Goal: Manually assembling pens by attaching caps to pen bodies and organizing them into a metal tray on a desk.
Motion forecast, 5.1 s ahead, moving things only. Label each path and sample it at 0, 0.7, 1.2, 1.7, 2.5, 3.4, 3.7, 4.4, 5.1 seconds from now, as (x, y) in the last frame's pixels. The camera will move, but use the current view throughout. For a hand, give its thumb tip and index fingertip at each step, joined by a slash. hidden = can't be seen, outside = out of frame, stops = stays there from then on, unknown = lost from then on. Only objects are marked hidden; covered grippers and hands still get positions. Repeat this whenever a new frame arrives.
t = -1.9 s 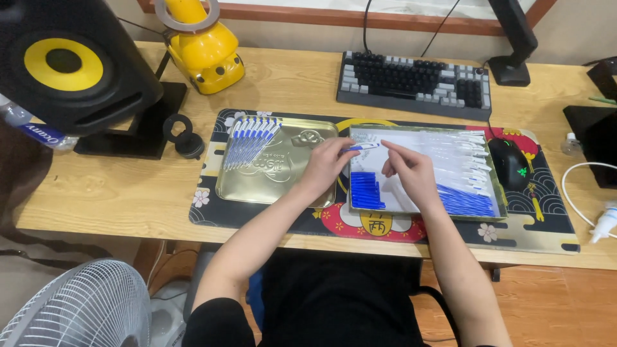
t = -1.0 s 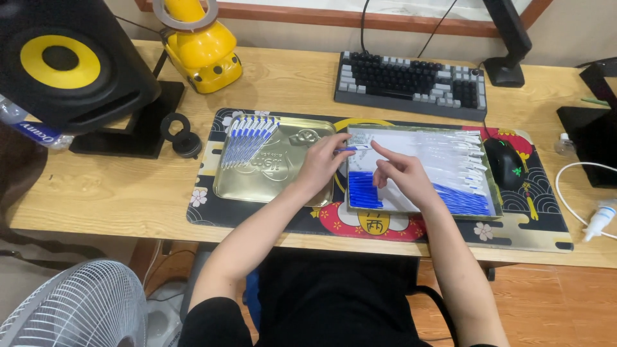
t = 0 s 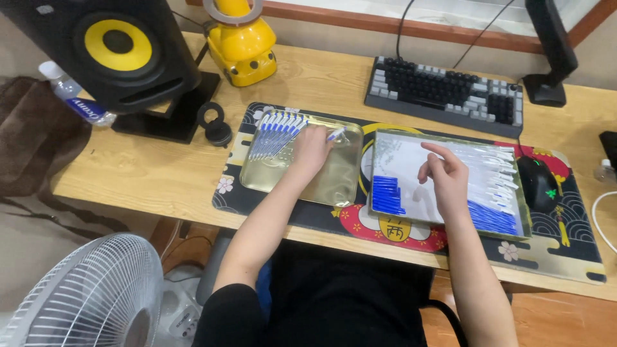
assembled blue and white pen: (330, 138) (299, 139) stops
clear pen barrel with white clip: hidden hidden hidden (388, 169) (375, 149) (379, 151) (376, 153) (376, 158) (380, 159)
left hand: (332, 144)/(325, 139) (343, 136)/(341, 132) (379, 161)/(381, 158) (389, 159)/(389, 178) (382, 155)/(373, 156) (383, 157)/(381, 150) (385, 159)/(385, 154) (386, 161)/(390, 149) (388, 162)/(391, 148)
right hand: (432, 156)/(423, 142) (423, 168)/(420, 163) (472, 176)/(477, 167) (388, 191)/(383, 187) (392, 159)/(390, 156) (389, 160)/(393, 156) (391, 160)/(390, 154) (402, 150)/(404, 146) (466, 191)/(467, 192)

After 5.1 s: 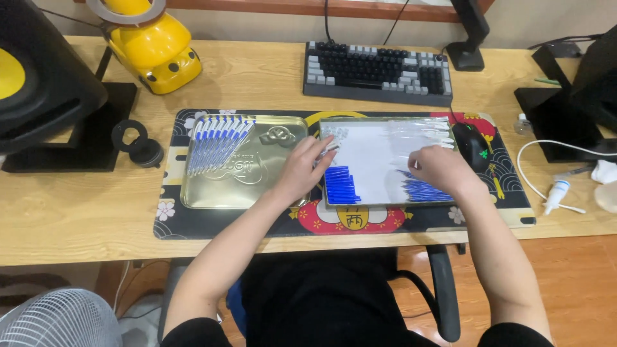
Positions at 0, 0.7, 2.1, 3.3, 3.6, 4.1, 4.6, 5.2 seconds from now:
blue pen cap plunger: hidden hidden hidden hidden (347, 177) (353, 147) (353, 145) (351, 149)
right hand: (411, 169)/(412, 169) (427, 184)/(427, 180) (356, 130)/(358, 120) (351, 187)/(348, 178) (350, 183)/(345, 176) (359, 146)/(360, 135) (364, 145)/(362, 135) (358, 153)/(353, 142)

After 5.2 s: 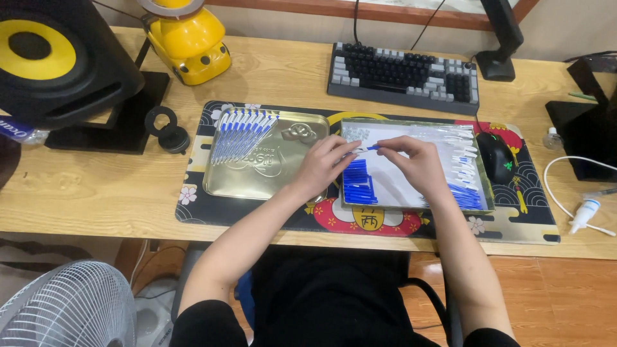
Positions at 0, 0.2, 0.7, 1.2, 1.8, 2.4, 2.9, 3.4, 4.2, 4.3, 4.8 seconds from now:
clear pen barrel with white clip: (352, 152) (352, 152) (346, 150) (355, 151) (357, 157) (353, 142) (359, 157) (324, 137) (264, 139) stops
left hand: (355, 156)/(360, 144) (355, 155)/(360, 143) (350, 153)/(351, 142) (354, 157)/(358, 146) (353, 159)/(353, 155) (346, 148)/(345, 143) (356, 159)/(354, 155) (318, 149)/(315, 144) (323, 140)/(323, 136) (342, 143)/(343, 138) (343, 146)/(349, 141)
right hand: (380, 151)/(377, 141) (369, 153)/(366, 141) (364, 162)/(359, 143) (368, 155)/(369, 142) (369, 161)/(366, 149) (384, 149)/(380, 133) (369, 160)/(368, 149) (382, 147)/(383, 129) (425, 144)/(424, 142) (426, 151)/(427, 147) (426, 158)/(429, 154)

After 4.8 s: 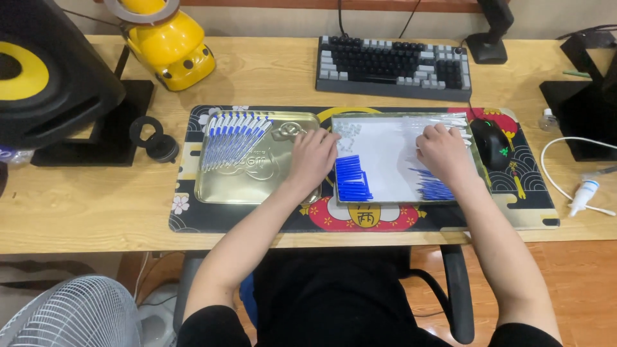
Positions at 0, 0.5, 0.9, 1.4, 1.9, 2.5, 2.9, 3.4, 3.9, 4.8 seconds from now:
clear pen barrel with white clip: hidden hidden (334, 128) (331, 128) (333, 130) (339, 143) (347, 150) (349, 147) stops
left hand: (334, 145)/(339, 139) (342, 147)/(347, 141) (340, 132)/(347, 138) (342, 139)/(330, 139) (343, 140)/(332, 141) (346, 148)/(336, 146) (349, 157)/(344, 152) (349, 155)/(344, 151) stops
right hand: (420, 150)/(423, 146) (406, 140)/(400, 132) (353, 163)/(345, 152) (367, 143)/(360, 135) (363, 138)/(356, 130) (373, 137)/(371, 135) (385, 128)/(384, 120) (370, 139)/(368, 132) (422, 169)/(420, 166) (432, 145)/(430, 143)

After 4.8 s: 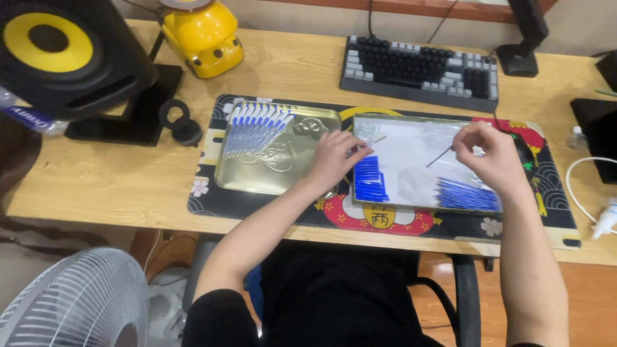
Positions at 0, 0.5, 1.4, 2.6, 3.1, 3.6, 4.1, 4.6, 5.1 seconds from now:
thin blue ink refill: (443, 153) (417, 167) (424, 124) (425, 125) hidden hidden hidden hidden hidden
blue pen cap plunger: hidden hidden hidden hidden hidden hidden hidden (377, 159) (407, 152)
right hand: (456, 151)/(453, 149) (418, 167)/(418, 163) (419, 131)/(419, 123) (431, 123)/(431, 115) (396, 151)/(393, 145) (378, 176)/(376, 166) (381, 176)/(377, 167) (386, 161)/(383, 153) (413, 138)/(415, 133)

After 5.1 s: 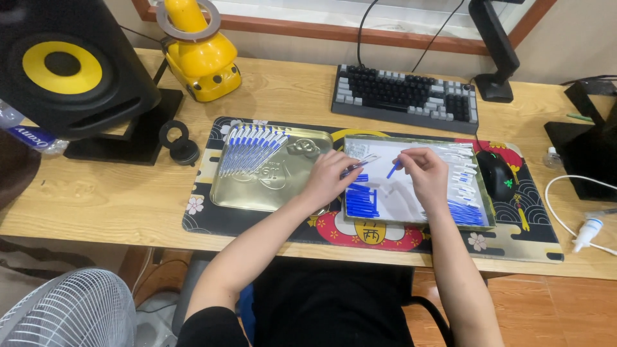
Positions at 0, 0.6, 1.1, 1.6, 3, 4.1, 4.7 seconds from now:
blue pen cap plunger: (394, 169) (400, 153) (394, 163) (392, 166) (383, 165) (385, 161) (380, 159)
right hand: (400, 156)/(401, 151) (403, 156)/(401, 148) (391, 164)/(391, 157) (387, 167)/(387, 161) (387, 168)/(384, 163) (393, 162)/(391, 158) (387, 167)/(381, 154)

